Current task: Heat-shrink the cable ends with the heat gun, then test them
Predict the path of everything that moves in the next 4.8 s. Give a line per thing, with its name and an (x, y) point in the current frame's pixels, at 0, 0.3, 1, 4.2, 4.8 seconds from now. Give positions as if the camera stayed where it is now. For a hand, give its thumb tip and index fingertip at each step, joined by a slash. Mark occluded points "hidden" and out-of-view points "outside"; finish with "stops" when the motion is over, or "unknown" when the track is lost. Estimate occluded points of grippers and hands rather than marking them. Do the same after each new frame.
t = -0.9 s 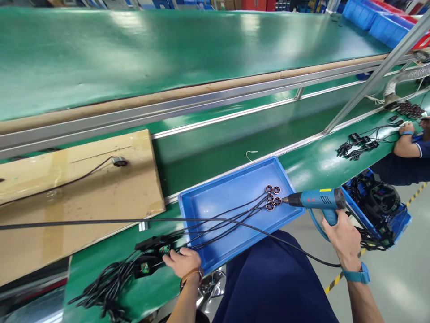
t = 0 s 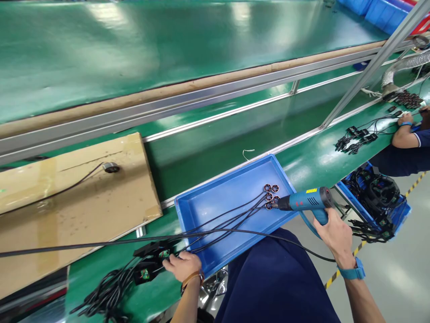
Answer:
blue heat gun: (309, 202) (309, 202) (308, 200) (298, 185) (296, 184)
right hand: (318, 218)/(324, 212) (318, 217)/(324, 212) (317, 216)/(323, 211) (305, 198)/(312, 194) (304, 198)/(311, 193)

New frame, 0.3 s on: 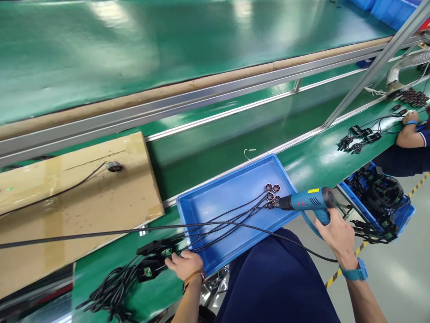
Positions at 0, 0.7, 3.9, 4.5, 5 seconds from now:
blue heat gun: (310, 202) (309, 200) (299, 185) (298, 184) (308, 183)
right hand: (320, 218)/(326, 213) (318, 216)/(325, 212) (306, 199)/(314, 194) (305, 198)/(312, 193) (315, 198)/(323, 193)

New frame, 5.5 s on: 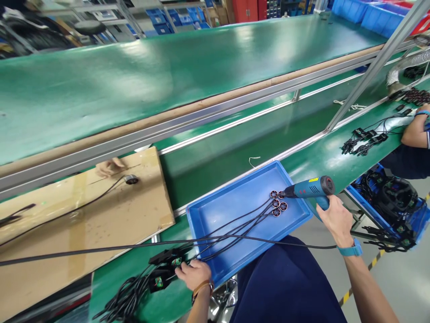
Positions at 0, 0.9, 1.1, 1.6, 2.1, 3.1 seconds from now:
blue heat gun: (311, 189) (311, 190) (314, 195) (315, 199) (315, 200) (307, 202)
right hand: (320, 203)/(327, 198) (321, 204)/(328, 199) (324, 209)/(330, 204) (326, 214)/(332, 209) (326, 215)/(332, 209) (318, 215)/(325, 209)

